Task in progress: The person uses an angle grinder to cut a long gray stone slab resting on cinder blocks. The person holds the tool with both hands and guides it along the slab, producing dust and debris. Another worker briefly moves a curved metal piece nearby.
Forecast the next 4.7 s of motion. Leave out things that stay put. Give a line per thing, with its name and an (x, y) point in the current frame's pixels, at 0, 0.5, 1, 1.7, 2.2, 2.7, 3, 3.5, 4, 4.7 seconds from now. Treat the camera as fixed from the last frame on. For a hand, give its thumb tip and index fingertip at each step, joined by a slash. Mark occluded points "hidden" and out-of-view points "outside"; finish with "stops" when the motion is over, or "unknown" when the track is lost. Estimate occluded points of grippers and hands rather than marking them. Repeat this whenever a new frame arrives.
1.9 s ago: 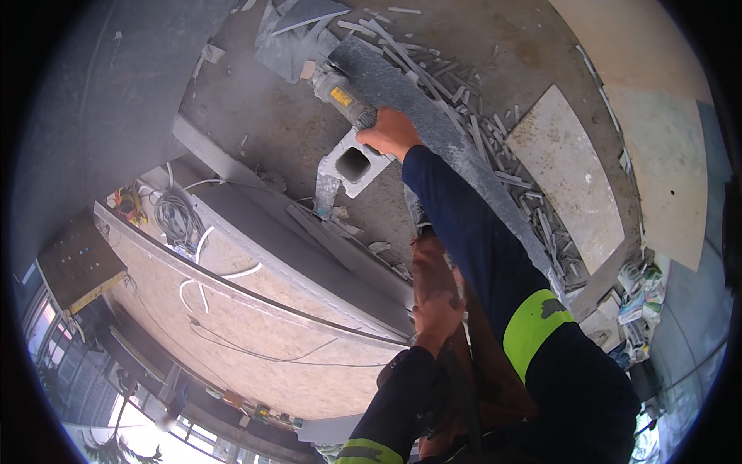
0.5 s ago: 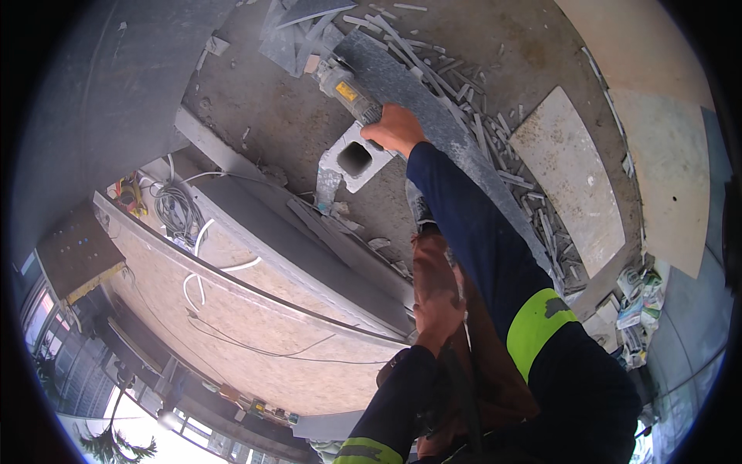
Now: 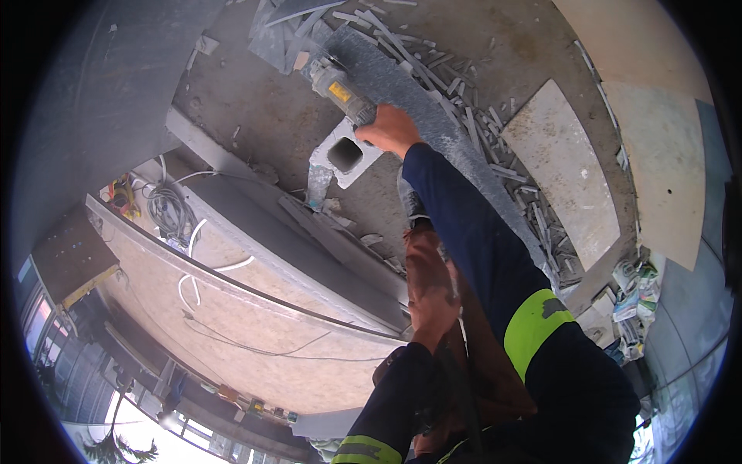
right hand: (361, 134)/(375, 122) (354, 125)/(368, 118) (361, 134)/(375, 123) (358, 129)/(371, 123) (361, 134)/(374, 122) (366, 140)/(380, 128) (359, 131)/(372, 126) (362, 136)/(376, 125) (372, 145)/(386, 132) (363, 133)/(378, 123)

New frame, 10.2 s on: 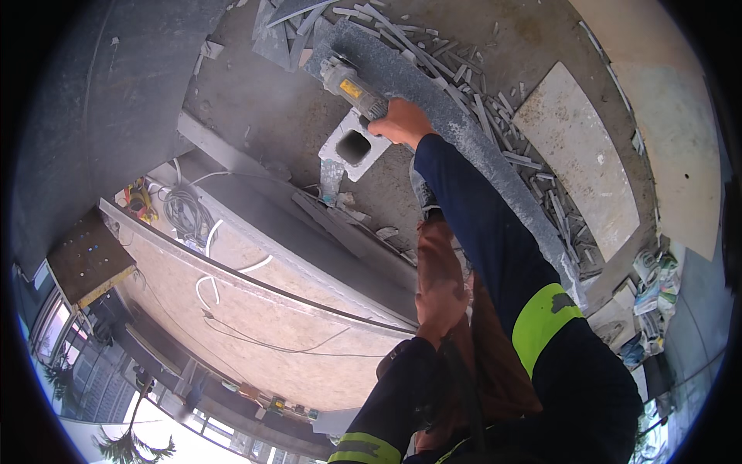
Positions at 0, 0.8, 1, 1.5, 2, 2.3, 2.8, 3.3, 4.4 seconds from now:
right hand: (374, 131)/(388, 120) (373, 134)/(386, 124) (375, 139)/(389, 126) (381, 138)/(396, 124) (377, 131)/(393, 121) (381, 137)/(396, 125) (385, 141)/(400, 129) (380, 135)/(396, 124) (381, 136)/(396, 129)

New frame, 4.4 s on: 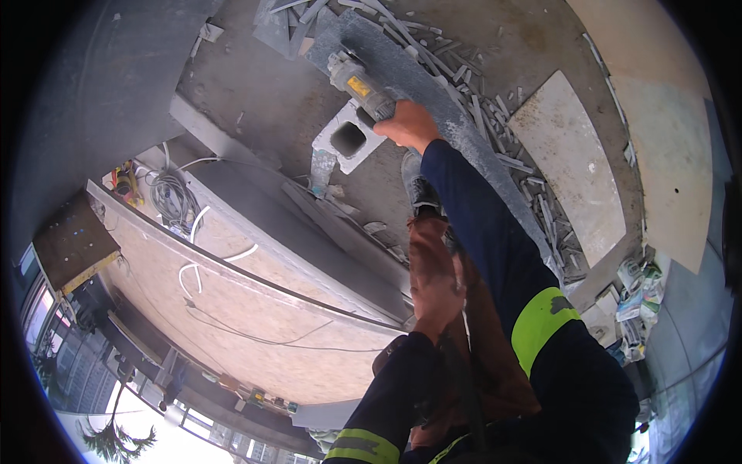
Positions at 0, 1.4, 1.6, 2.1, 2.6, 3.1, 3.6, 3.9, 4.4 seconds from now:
left hand: (464, 289)/(450, 283) (459, 287)/(447, 283) (460, 287)/(449, 279) (461, 288)/(448, 283) (458, 288)/(444, 284) (465, 309)/(452, 296) (456, 313)/(445, 306) (457, 315)/(446, 308) (463, 312)/(451, 309)

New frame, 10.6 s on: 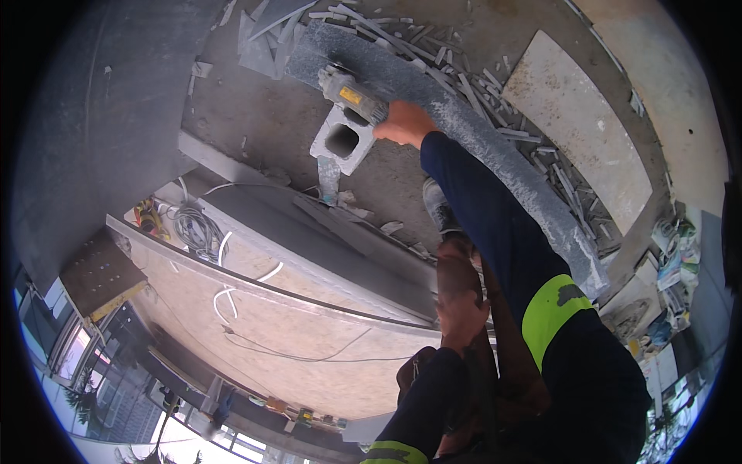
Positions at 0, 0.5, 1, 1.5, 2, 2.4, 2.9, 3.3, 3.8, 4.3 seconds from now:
gray angle grinder with yellow label: (352, 96) (359, 102) (364, 107) (352, 95) (359, 103) (355, 97) (358, 100) (359, 103) (366, 104) (370, 106)
right hand: (382, 134)/(393, 126) (389, 139)/(402, 128) (393, 146)/(405, 132) (382, 133)/(394, 129) (389, 138)/(403, 129) (386, 135)/(395, 128) (387, 139)/(397, 134) (387, 140)/(399, 133) (395, 144)/(409, 136) (400, 145)/(415, 138)

